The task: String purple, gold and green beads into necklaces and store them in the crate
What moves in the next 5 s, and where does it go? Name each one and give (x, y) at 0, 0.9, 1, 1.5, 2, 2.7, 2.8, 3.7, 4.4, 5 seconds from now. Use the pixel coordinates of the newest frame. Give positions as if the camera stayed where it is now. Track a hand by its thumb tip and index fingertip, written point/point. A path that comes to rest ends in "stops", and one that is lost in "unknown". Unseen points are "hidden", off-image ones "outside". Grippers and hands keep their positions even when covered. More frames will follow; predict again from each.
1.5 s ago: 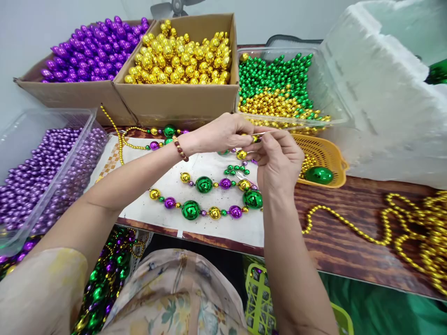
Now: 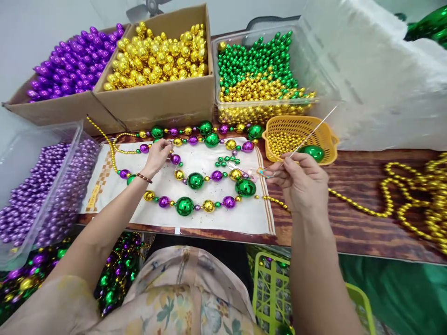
long threaded beading needle: (312, 132) (310, 134) (314, 136) (311, 147) (316, 160) (262, 174) (259, 172) (195, 163) (184, 160) (182, 161)
large green bead: (312, 154) (312, 154) (312, 154) (312, 154) (312, 154) (312, 154) (309, 155) (171, 132) (164, 135) (164, 142)
left hand: (172, 147)/(171, 148) (161, 124)/(157, 131) (160, 126)/(157, 133) (176, 150)/(178, 146) (246, 181)/(239, 189) (345, 146)/(312, 148) (342, 152)/(315, 152) (159, 123)/(167, 126) (151, 128)/(159, 126) (151, 138)/(157, 128)
right hand: (283, 156)/(283, 157) (283, 158)/(284, 162) (286, 159)/(289, 163) (281, 169)/(279, 168) (284, 175)/(280, 175) (268, 184)/(260, 184) (267, 185)/(259, 184) (203, 178)/(198, 178) (194, 178)/(191, 179) (190, 174)/(187, 177)

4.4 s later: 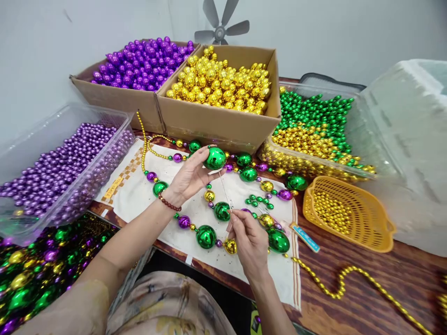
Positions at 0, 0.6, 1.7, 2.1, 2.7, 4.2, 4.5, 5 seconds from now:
long threaded beading needle: (225, 190) (223, 190) (224, 186) (238, 190) (251, 175) (216, 139) (222, 112) (267, 118)
large green bead: (214, 158) (216, 168) (229, 207) (240, 209) (251, 197) (220, 165) (218, 146) (219, 144)
small light purple bead: hidden hidden hidden hidden hidden (217, 145) (221, 127) hidden
left hand: (211, 150)/(215, 149) (213, 164)/(217, 153) (256, 190)/(259, 192) (272, 194)/(270, 197) (256, 167)/(261, 166) (221, 135)/(229, 142) (228, 111)/(230, 122) (246, 129)/(242, 134)
right hand: (232, 215)/(226, 213) (229, 209)/(222, 208) (238, 220)/(233, 222) (248, 222)/(242, 225) (254, 215)/(249, 220) (220, 179)/(219, 186) (210, 165)/(211, 165) (277, 104)/(274, 107)

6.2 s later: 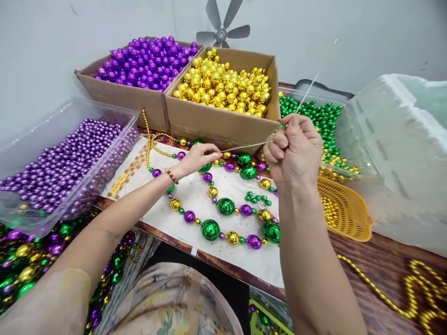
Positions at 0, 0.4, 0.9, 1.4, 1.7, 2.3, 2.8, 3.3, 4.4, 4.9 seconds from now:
long threaded beading needle: (307, 94) (287, 80) (246, 103) (229, 146) (230, 148) (215, 142) (216, 145) (213, 150) (226, 171) (236, 151)
large green bead: (205, 167) (200, 181) (195, 177) stops
medium gold bead: hidden hidden hidden hidden hidden (208, 109) (212, 117) (215, 150) (234, 184) (239, 172)
left hand: (221, 154)/(220, 159) (201, 165)/(203, 167) (192, 153)/(191, 146) (227, 104)/(222, 97) (227, 91)/(227, 80) (203, 104)/(208, 105) (211, 114)/(216, 108) (217, 149)/(219, 144) (254, 193)/(253, 198) (233, 129)/(233, 133)
right hand: (294, 110)/(290, 123) (278, 85)/(277, 99) (234, 131)/(233, 133) (224, 165)/(219, 167) (225, 166)/(220, 164) (222, 165)/(216, 165) (222, 164)/(215, 166) (218, 174)/(215, 171) (239, 189)/(234, 192) (240, 182)/(236, 183)

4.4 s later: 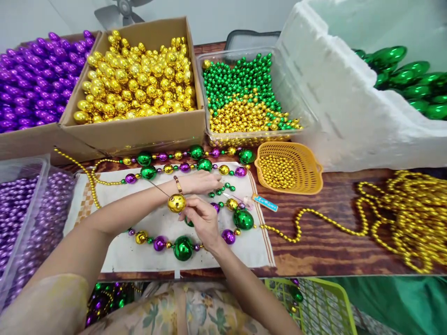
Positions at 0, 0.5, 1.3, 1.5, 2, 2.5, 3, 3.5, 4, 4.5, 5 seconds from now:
long threaded beading needle: (163, 192) (167, 164) (131, 182) (132, 184) (123, 170) (136, 117) (153, 87) (134, 103) (143, 118) (155, 137) (153, 146)
large green bead: (150, 199) (150, 199) (150, 199) (150, 199) (150, 199) (150, 199) (150, 199) (150, 199) (125, 199) stops
small light purple bead: hidden hidden hidden hidden hidden (84, 218) (84, 218) (84, 218) (91, 205) (93, 212) (95, 211)
medium gold bead: (177, 203) (181, 185) (155, 196) (155, 197) (143, 186) hidden hidden hidden (110, 184) (112, 192) (114, 191)
small green bead: hidden (150, 151) (113, 166) (114, 167) (132, 178) hidden hidden hidden hidden hidden hidden
left hand: (213, 187)/(215, 191) (145, 147)/(153, 147) (103, 161)/(110, 163) (104, 164)/(110, 165) (121, 173)/(131, 173) (129, 138)/(126, 153) (131, 155)/(121, 165) (117, 162)/(121, 167) (109, 174)/(116, 174) (110, 184)/(114, 186) (109, 184)/(114, 185)
right hand: (182, 206)/(180, 211) (182, 198)/(180, 199) (158, 206)/(155, 209) (157, 207)/(155, 210) (143, 194)/(151, 177) (131, 130)/(134, 131) (137, 118)/(135, 124) (122, 117)/(135, 126) (142, 145)/(152, 151) (151, 153)/(161, 157) (151, 171)/(160, 172)

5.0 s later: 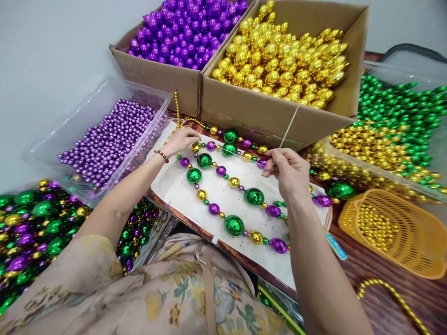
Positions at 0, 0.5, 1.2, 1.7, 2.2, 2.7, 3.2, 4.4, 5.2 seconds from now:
purple, gold and green bead necklace: (245, 233) (245, 232) (245, 232) (245, 233) (246, 233) (246, 233) (244, 233) (242, 232) (235, 228)
long threaded beading needle: (288, 128) (262, 138) (245, 170) (250, 164) (279, 143) (263, 128) (252, 132) (301, 180) (224, 133)
large green bead: (205, 160) (206, 157) (223, 171) (216, 170) stops
medium gold bead: (196, 147) (199, 142) (207, 161) (203, 159) stops
left hand: (199, 140)/(200, 143) (208, 134)/(207, 136) (210, 151)/(208, 154) (195, 148)/(193, 150) (192, 147)/(194, 149) (188, 146)/(191, 147) (185, 144)/(188, 146) (189, 138)/(189, 140) (196, 137)/(195, 142)
right hand: (269, 149)/(266, 155) (249, 160)/(248, 162) (249, 187)/(246, 191) (239, 184)/(236, 188) (251, 168)/(247, 169) (244, 157)/(241, 161) (241, 162)/(236, 162) (307, 201)/(301, 201) (223, 147)/(221, 147)

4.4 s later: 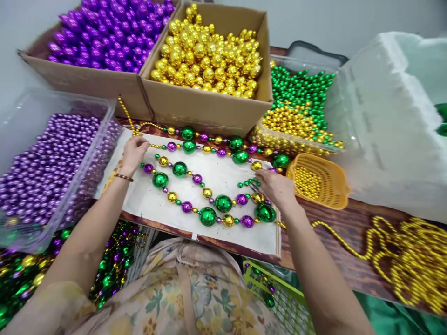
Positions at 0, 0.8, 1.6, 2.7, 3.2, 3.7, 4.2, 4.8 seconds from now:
purple, gold and green bead necklace: (219, 220) (206, 214) (210, 217) (208, 213) (202, 217) (207, 217) stops
long threaded beading needle: (252, 160) (178, 133) (178, 142) (181, 153) (179, 139) (172, 132) (163, 124) hidden
large green bead: (180, 169) (180, 169) (180, 169) (180, 169) (180, 169) (180, 169) (180, 169) (183, 180)
medium gold bead: (163, 161) (163, 161) (163, 161) (163, 161) (163, 161) (163, 161) (163, 161) (165, 187)
left hand: (146, 144)/(148, 145) (153, 141)/(152, 146) (137, 100)/(126, 91) (131, 123)/(132, 124) (118, 158)/(120, 166) (158, 176)/(157, 181) (172, 148)/(168, 153) (166, 170)/(163, 174)
right hand: (259, 177)/(256, 177) (180, 146)/(179, 146) (182, 152)/(182, 159) (186, 161)/(186, 168) (185, 150)/(185, 157) (178, 140)/(176, 150) (170, 131)/(169, 141) (182, 130)/(177, 133)

